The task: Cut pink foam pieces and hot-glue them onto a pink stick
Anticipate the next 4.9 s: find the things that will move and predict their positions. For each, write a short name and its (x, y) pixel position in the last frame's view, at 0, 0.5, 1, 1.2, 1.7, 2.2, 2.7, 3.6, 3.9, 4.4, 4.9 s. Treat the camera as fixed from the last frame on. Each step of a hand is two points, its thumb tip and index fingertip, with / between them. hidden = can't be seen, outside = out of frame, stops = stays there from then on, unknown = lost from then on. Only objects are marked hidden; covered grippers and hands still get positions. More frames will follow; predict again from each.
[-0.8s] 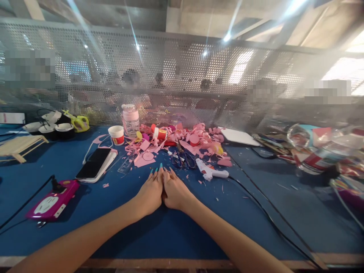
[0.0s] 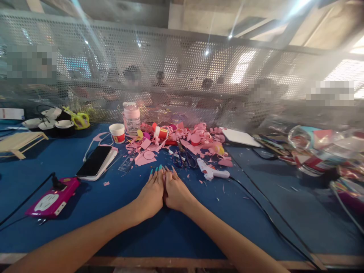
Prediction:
left hand: (158, 190)/(166, 172) (158, 194)/(166, 174) (158, 195)/(166, 173) (157, 192)/(164, 169) (161, 195)/(165, 174) (163, 200)/(165, 178) (158, 200)/(162, 170) (161, 210)/(165, 176) (155, 193)/(156, 162) (153, 195)/(161, 167) (153, 197)/(161, 167)
right hand: (165, 192)/(162, 172) (167, 196)/(164, 173) (170, 196)/(166, 172) (170, 196)/(166, 173) (171, 197)/(168, 173) (172, 197)/(167, 174) (172, 196)/(168, 174) (175, 198)/(169, 175) (175, 197)/(169, 178) (175, 197)/(169, 174) (199, 180)/(197, 164)

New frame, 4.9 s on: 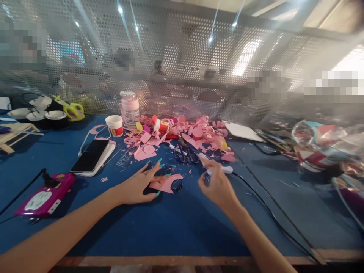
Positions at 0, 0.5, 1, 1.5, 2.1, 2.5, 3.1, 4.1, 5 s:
left hand: (154, 193)/(163, 163) (156, 184)/(163, 162) (156, 185)/(163, 162) (156, 185)/(164, 164) (166, 206)/(168, 175) (164, 208)/(168, 175) (164, 211)/(169, 176) (169, 175)/(172, 157) (170, 209)/(167, 169)
right hand: (203, 176)/(201, 159) (215, 174)/(214, 165) (219, 175)/(213, 167) (180, 194)/(172, 166) (180, 200)/(173, 168) (180, 199)/(175, 167) (180, 198)/(175, 169) (179, 197)/(175, 169) (182, 203)/(176, 169)

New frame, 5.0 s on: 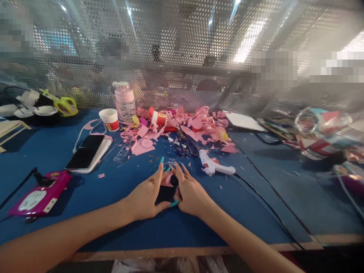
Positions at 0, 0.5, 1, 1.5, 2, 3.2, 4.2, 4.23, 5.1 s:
white hot glue gun: (212, 165) (210, 164) (215, 166) (198, 186) (193, 186) (201, 184) (212, 179) (212, 178) (214, 181)
left hand: (169, 203)/(165, 164) (166, 197)/(164, 164) stops
right hand: (182, 197)/(175, 163) (218, 172)/(215, 157) (214, 171)/(216, 168) (208, 189)/(196, 184) (203, 188)/(195, 188) (209, 187)/(205, 188) (226, 186)/(216, 176) (228, 187)/(216, 174) (187, 188)/(177, 158)

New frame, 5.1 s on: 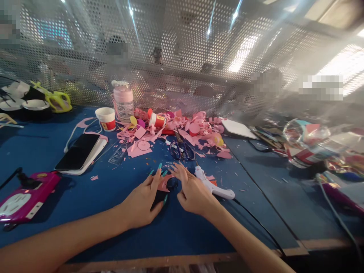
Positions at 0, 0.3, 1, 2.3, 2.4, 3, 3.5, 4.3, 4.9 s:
left hand: (161, 201)/(163, 170) (160, 201)/(162, 169) (158, 201)/(161, 167) (161, 174)/(171, 159) (161, 176)/(172, 161) (158, 176)/(172, 166) (159, 177)/(171, 167) (158, 180)/(168, 164) (157, 178)/(167, 162)
right hand: (183, 192)/(175, 162) (182, 190)/(174, 162) (182, 191)/(174, 164) (183, 191)/(172, 166) (183, 191)/(173, 166) (183, 191)/(173, 167) (183, 192)/(173, 166) (184, 193)/(174, 167) (214, 176)/(211, 161)

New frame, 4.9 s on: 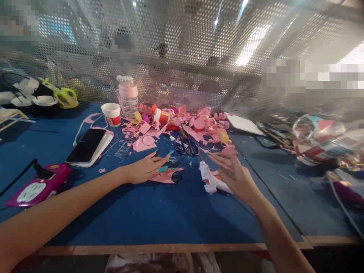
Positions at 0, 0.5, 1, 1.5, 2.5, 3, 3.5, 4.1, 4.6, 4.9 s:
white hot glue gun: (211, 180) (210, 181) (192, 196) (184, 191) (174, 192) (180, 191) (175, 192) (192, 192) (210, 166) (216, 170)
right hand: (219, 171)/(216, 156) (220, 189)/(218, 179) (199, 203)/(192, 194) (189, 196)/(187, 191) (177, 199)/(174, 189) (185, 198)/(182, 190) (180, 199)/(176, 189) (199, 197)/(196, 192) (217, 175)/(212, 159) (192, 185)/(182, 157)

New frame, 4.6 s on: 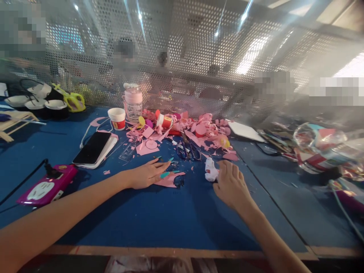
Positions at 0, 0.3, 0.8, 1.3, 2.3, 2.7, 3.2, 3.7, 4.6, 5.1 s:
left hand: (165, 177)/(175, 165) (164, 181)/(174, 167) (164, 185)/(176, 171) (162, 191)/(176, 171) (162, 194)/(176, 172) (161, 197)/(166, 163) (159, 200)/(169, 167) unknown
right hand: (218, 180)/(213, 163) (193, 189)/(184, 161) (191, 192)/(185, 162) (191, 194)/(183, 165) (189, 197)/(182, 164) (188, 197)/(183, 163) (188, 197)/(183, 163) (188, 195)/(183, 163) (187, 197)/(180, 163) (185, 192)/(179, 166)

